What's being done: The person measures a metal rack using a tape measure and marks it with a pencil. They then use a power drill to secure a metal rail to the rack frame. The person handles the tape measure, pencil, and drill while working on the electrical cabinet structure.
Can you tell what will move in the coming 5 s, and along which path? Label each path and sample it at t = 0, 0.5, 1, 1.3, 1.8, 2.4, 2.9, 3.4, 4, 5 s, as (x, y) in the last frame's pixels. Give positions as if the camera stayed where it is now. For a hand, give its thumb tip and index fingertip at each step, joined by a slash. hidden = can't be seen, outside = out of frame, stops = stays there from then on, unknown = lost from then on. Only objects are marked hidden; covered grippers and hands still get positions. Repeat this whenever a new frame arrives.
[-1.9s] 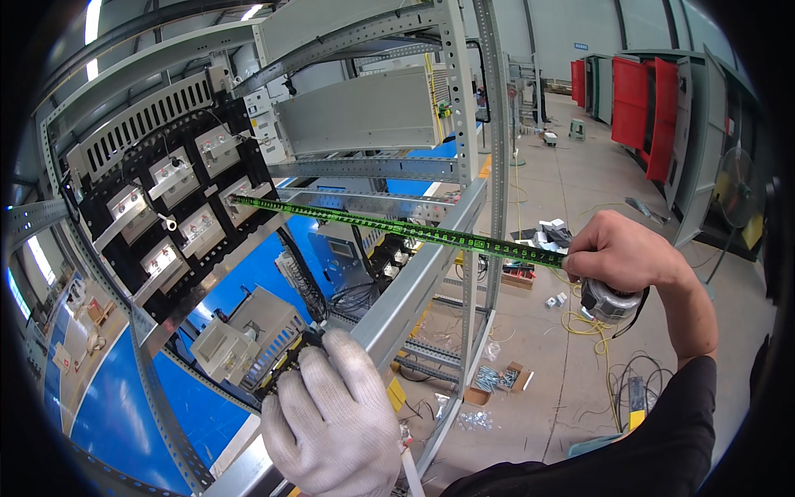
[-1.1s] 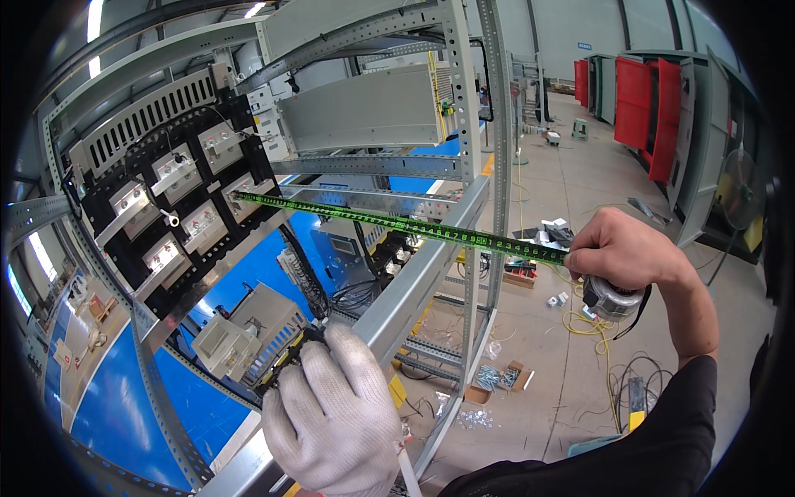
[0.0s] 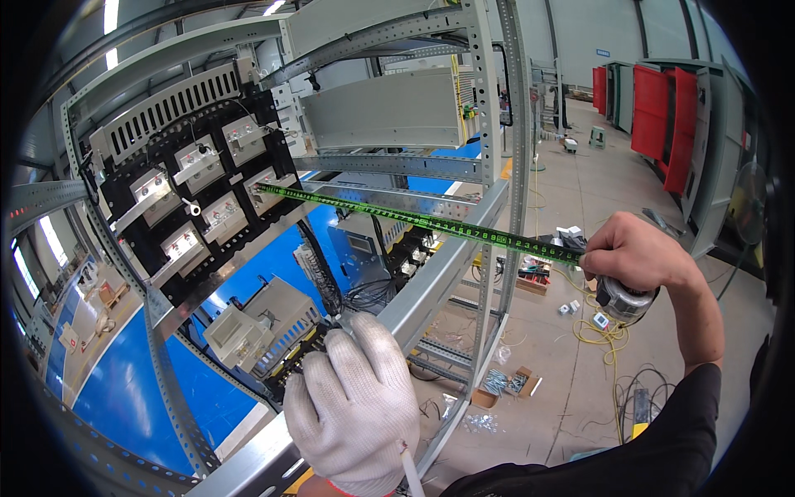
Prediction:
tape measure with green blade: (625, 296) (629, 288) (631, 286) (632, 287) (628, 286) (621, 297) (620, 300) (644, 289) (651, 402) (605, 424)
slotted metal rail: (389, 332) (383, 335) (375, 344) (376, 344) (380, 337) (389, 337) (388, 336) (388, 336) (380, 340) (501, 470)
left hand: (368, 356)/(357, 324) (364, 339)/(356, 319) (362, 344)/(354, 319) (364, 343)/(353, 320) (363, 338)/(357, 319) (360, 350)/(351, 323) (359, 351)/(348, 324) (358, 343)/(350, 322) (345, 373)/(343, 329) outside
right hand: (590, 264)/(594, 270) (598, 259)/(598, 267) (597, 257)/(597, 266) (595, 257)/(595, 267) (596, 256)/(596, 263) (590, 264)/(597, 271) (590, 265)/(595, 271) (617, 257)/(614, 270) (657, 373)/(647, 380) (602, 403)/(596, 409)

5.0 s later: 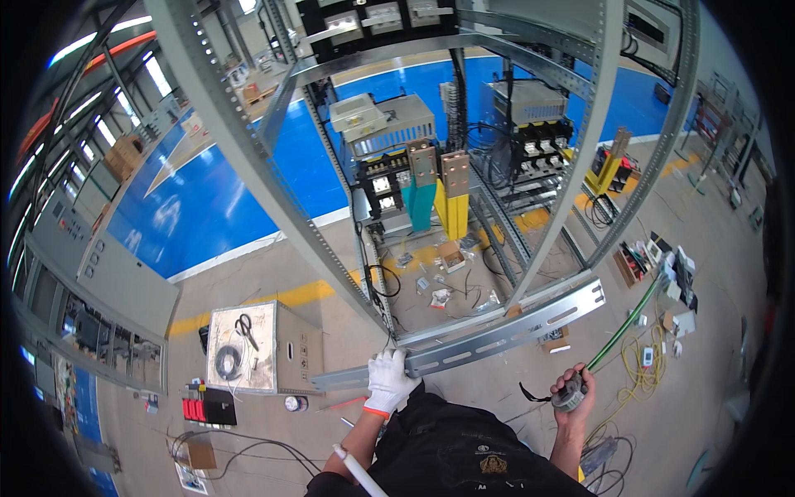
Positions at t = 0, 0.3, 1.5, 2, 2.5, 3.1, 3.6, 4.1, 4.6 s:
tape measure with green blade: (570, 394) (549, 380) (369, 355) (403, 360) (424, 380) (397, 403) (372, 411) (359, 392) (355, 389)
slotted metal rail: (466, 345) (470, 322) (347, 328) (395, 334) (411, 350) (396, 374) (381, 380) (373, 366) (369, 363)
white cigarette: (359, 471) (359, 471) (359, 471) (229, 344) (236, 311) (233, 164) hidden hidden hidden
left hand: (416, 371)/(405, 352) (424, 357)/(412, 338) (327, 335)/(332, 311) (160, 282)/(172, 263) (174, 241)/(178, 201) (214, 168)/(237, 152) (287, 41)/(296, 40) (317, 34)/(325, 42) (319, 31)/(326, 35)
right hand: (587, 369)/(578, 369) (559, 355)/(547, 359) (366, 340)/(373, 339) (409, 343)/(414, 345) (435, 365)/(439, 366) (414, 396)/(421, 400) (388, 402)/(390, 413) (376, 382)/(377, 396) (366, 382)/(370, 393)

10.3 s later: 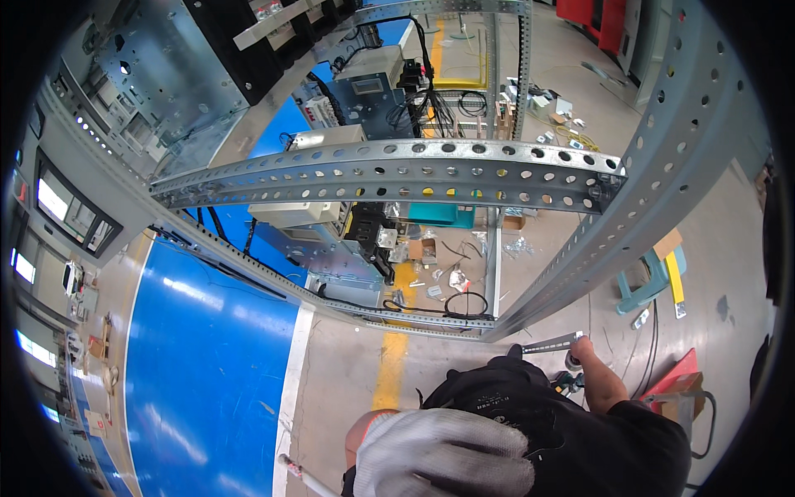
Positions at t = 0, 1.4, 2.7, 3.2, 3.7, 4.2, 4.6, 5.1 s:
white cigarette: (307, 478) (377, 453) hidden hidden hidden hidden hidden hidden
left hand: outside outside (181, 93)/(176, 120) (183, 95)/(183, 127) (186, 94)/(188, 129) (184, 96)/(185, 128) stops

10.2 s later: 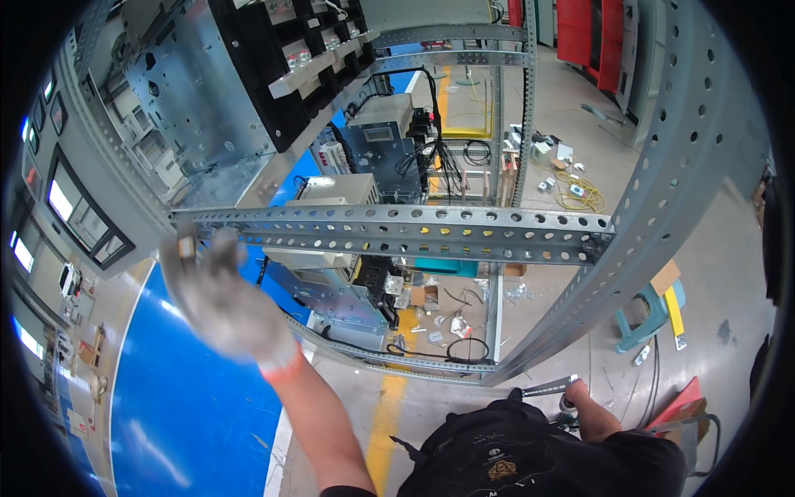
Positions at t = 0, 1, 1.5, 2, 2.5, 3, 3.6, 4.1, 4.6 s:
tape measure with green blade: (568, 403) (569, 401) (570, 402) (561, 397) (559, 391) (593, 357) (607, 294) (592, 268) (593, 335)
slotted metal rail: (548, 388) (548, 387) (548, 387) (541, 384) (534, 373) (584, 338) (581, 286) (569, 293) (589, 371)
white cigarette: (188, 247) outside outside stops
left hand: (184, 289)/(172, 232) outside outside/(448, 490) (505, 377)/(479, 333) (540, 346)/(512, 320) (589, 272)/(571, 260) (512, 393)/(491, 387) (591, 318)/(591, 325) (581, 352)/(582, 345)
right hand: (567, 390)/(573, 387) (567, 387)/(574, 385) (567, 387)/(575, 385) (560, 382)/(567, 380) (559, 374)/(562, 374) (589, 341)/(590, 341) (593, 293)/(594, 289) (584, 283)/(579, 275) (601, 330)/(592, 326)

